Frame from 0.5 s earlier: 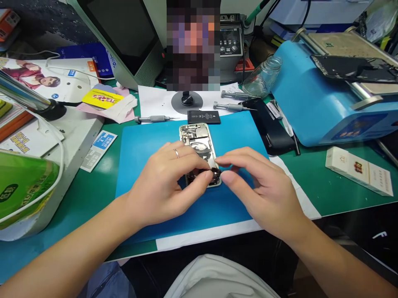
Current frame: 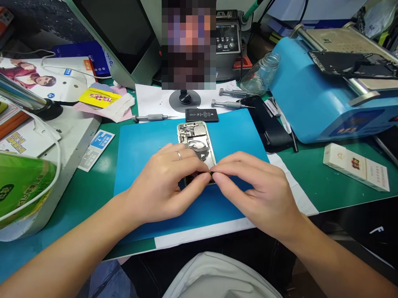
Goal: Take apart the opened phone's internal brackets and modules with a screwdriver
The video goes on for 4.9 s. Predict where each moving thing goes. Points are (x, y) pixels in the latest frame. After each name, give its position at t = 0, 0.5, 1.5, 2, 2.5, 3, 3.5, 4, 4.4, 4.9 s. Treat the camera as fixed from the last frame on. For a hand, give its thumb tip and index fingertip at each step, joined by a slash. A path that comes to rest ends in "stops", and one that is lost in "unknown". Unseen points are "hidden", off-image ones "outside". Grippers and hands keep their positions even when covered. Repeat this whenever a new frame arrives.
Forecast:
small black phone module: (211, 173) (211, 170) (208, 167) (218, 175) (207, 158) (203, 172) (204, 175) (207, 174) (207, 176) hidden
left hand: (208, 173)/(208, 178) (205, 169)/(206, 174) (202, 164)/(205, 165) (207, 175)/(222, 170) (194, 162)/(208, 151) (192, 169)/(198, 167) (197, 179)/(196, 176) (198, 183)/(207, 175) (199, 182)/(207, 177) (201, 193)/(213, 181)
right hand: (218, 172)/(211, 176) (261, 150)/(254, 149) (258, 176)/(244, 162) (232, 183)/(222, 165) (214, 165)/(211, 160) (213, 175)/(210, 170) (213, 177)/(209, 171) (215, 174)/(212, 174) (214, 175)/(212, 175) (222, 156)/(213, 158)

